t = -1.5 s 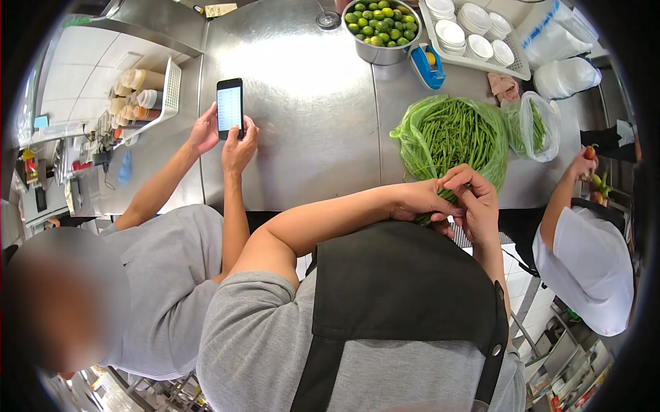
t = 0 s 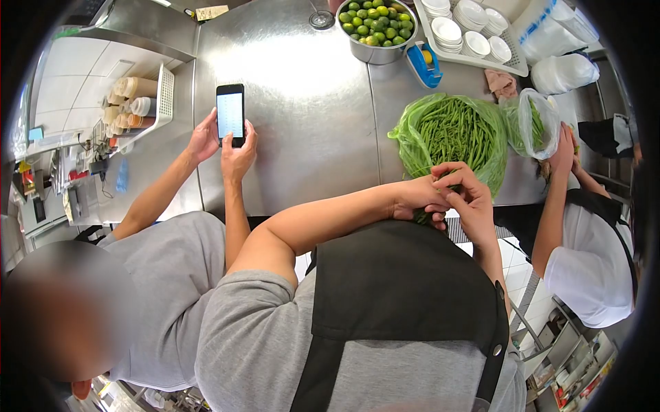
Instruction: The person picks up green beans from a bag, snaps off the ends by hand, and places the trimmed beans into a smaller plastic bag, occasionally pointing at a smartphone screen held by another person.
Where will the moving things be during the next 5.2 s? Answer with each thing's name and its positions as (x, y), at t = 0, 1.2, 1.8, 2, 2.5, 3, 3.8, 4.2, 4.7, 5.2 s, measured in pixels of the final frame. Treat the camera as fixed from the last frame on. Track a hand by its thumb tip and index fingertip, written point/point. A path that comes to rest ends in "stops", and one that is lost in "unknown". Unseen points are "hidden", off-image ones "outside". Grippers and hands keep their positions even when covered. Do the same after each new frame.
bunch of green beans: (431, 209) (427, 210) (426, 211) (426, 211) (427, 210) (427, 209) (287, 112) (260, 114) (348, 125) (469, 192)
left hand: (458, 203)/(457, 203) (453, 206)/(456, 200) (454, 203)/(455, 200) (453, 202)/(454, 199) (453, 203)/(457, 198) (449, 208)/(453, 196) (288, 93)/(284, 91) (256, 97)/(255, 99) (361, 107)/(367, 107) (487, 201)/(472, 209)
right hand: (445, 192)/(439, 187) (446, 191)/(438, 185) (445, 189)/(437, 184) (446, 189)/(437, 184) (446, 190)/(438, 184) (452, 195)/(438, 185) (481, 186)/(497, 151) (485, 191)/(495, 157) (459, 214)/(458, 199) (502, 172)/(499, 163)

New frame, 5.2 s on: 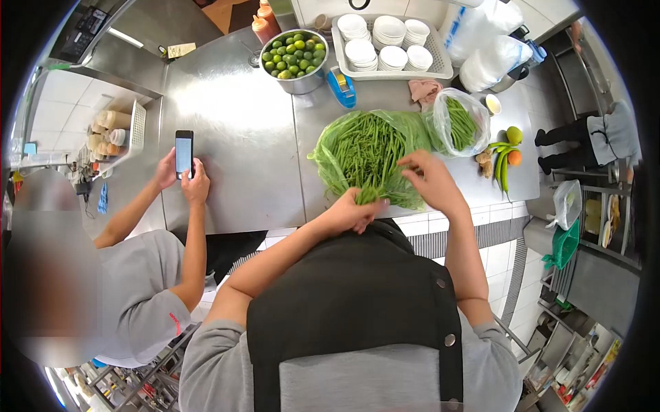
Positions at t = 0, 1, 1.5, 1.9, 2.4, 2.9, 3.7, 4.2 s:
bunch of green beans: (366, 197) (337, 187) (367, 151) (361, 161) (367, 177) (312, 141) (302, 155) (332, 152)
left hand: (386, 203)/(372, 213) (350, 177)/(348, 194) (387, 148)/(390, 140) (374, 165)/(372, 157) (380, 179)/(379, 180) (333, 126)/(332, 127) (310, 138)/(313, 138) (326, 145)/(324, 146)
right hand: (405, 174)/(403, 166) (377, 118)/(377, 117) (393, 156)/(390, 150) (390, 150)/(388, 146) (390, 151)/(394, 150) (380, 149)/(369, 157) (382, 162)/(378, 159) (382, 164)/(380, 161)

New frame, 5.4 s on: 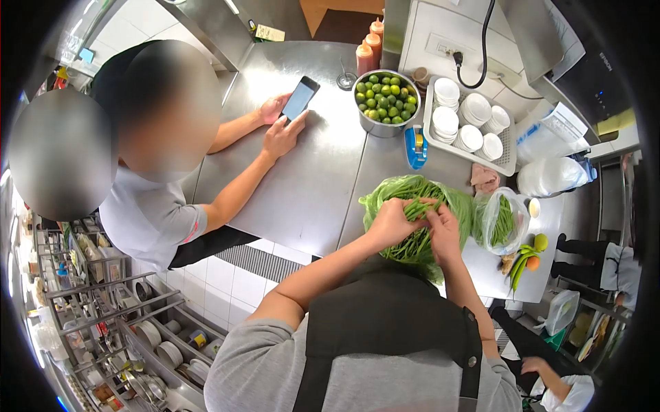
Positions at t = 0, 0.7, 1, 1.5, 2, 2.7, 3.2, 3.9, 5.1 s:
bunch of green beans: (417, 210) (312, 116) (315, 111) (313, 121) (316, 122) (327, 114) (331, 120) (346, 133) (392, 193)
single green bean: hidden (446, 215) (437, 216) (433, 209) (431, 211) (432, 213) (430, 215) (431, 215) (434, 223)
left hand: (427, 224)/(416, 216) (311, 124)/(294, 94) (313, 121)/(297, 91) (315, 132)/(290, 111) (318, 133)/(291, 112) (328, 125)/(302, 103) (331, 132)/(303, 109) (344, 144)/(323, 118) (393, 201)/(389, 163)
right hand: (428, 208)/(421, 200) (458, 206)/(450, 203) (447, 205)/(439, 202) (443, 199)/(435, 197) (440, 202)/(432, 199) (440, 204)/(432, 201) (439, 204)/(431, 201) (439, 205)/(431, 202) (440, 214)/(432, 212)

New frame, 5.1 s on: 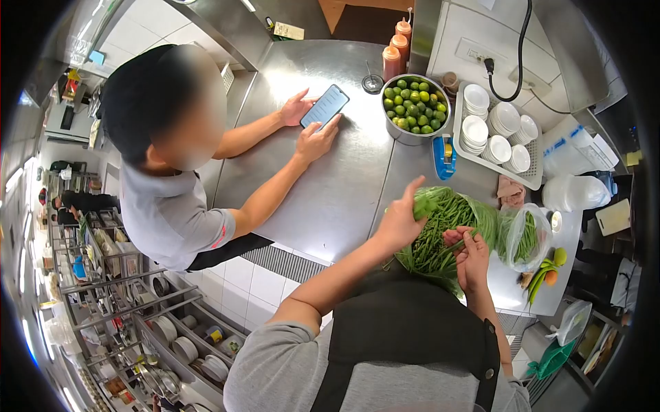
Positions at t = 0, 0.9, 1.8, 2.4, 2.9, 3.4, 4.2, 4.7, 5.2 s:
bunch of green beans: (421, 209) (354, 118) (352, 119) (403, 150) (458, 230) (457, 230) (440, 242) (442, 251) (441, 223)
left hand: (422, 217)/(419, 178) (352, 129)/(334, 100) (351, 130)/(329, 101) (399, 163)/(392, 130) (464, 238)/(462, 221) (467, 239)/(465, 227) (442, 249)/(440, 241) (430, 255)/(435, 245) (448, 226)/(449, 224)
right hand: (467, 232)/(459, 229) (474, 232)/(465, 230) (473, 231)/(466, 228) (471, 234)/(463, 231) (479, 229)/(472, 222) (476, 232)/(467, 220) (460, 239)/(457, 234) (461, 252)/(461, 249) (498, 201)/(497, 200)

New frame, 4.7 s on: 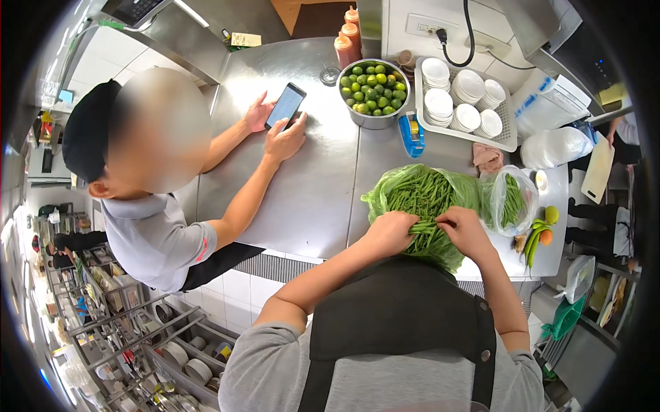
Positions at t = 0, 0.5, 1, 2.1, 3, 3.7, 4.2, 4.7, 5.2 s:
bunch of green beans: (423, 228) (415, 200) (323, 131) (325, 111) (319, 114) (402, 191) (408, 197) (400, 191) (405, 189)
left hand: (412, 234)/(415, 223) (423, 200)/(424, 198) (322, 134)/(321, 126) (320, 116)/(319, 113) (315, 120)/(312, 114) (422, 192)/(427, 196) (427, 196)/(427, 193) (417, 190)/(419, 185) (427, 190)/(424, 187)
right hand: (443, 225)/(442, 222) (472, 168)/(471, 167) (430, 214)/(422, 208) (431, 222)/(426, 215) (430, 221)/(426, 215) (425, 210)/(418, 195) (426, 219)/(419, 219) (427, 213)/(423, 216) (424, 226)/(432, 222)

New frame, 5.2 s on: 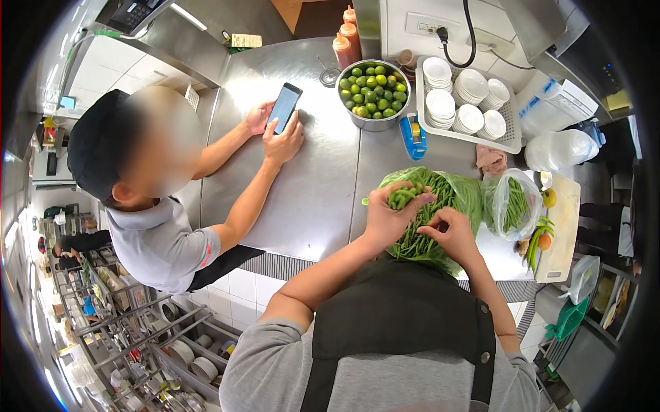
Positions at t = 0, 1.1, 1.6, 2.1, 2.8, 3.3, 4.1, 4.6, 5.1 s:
bunch of green beans: (403, 197) (367, 180) (380, 188) (423, 237) (423, 238) (390, 216) (427, 203) (406, 194) (402, 203)
left hand: (426, 198)/(422, 195) (393, 177)/(394, 173) (394, 184)/(400, 180) (439, 242)/(443, 234) (443, 235)/(423, 248) (412, 209)/(395, 230) (444, 211)/(441, 210) (422, 184)/(428, 183) (413, 191)/(418, 190)
right hand: (424, 232)/(432, 227) (409, 205)/(414, 203) (421, 231)/(423, 230) (446, 199)/(426, 185) (472, 209)/(466, 201) (453, 201)/(451, 199) (467, 208)/(469, 206) (440, 219)/(438, 213) (474, 195)/(468, 196)

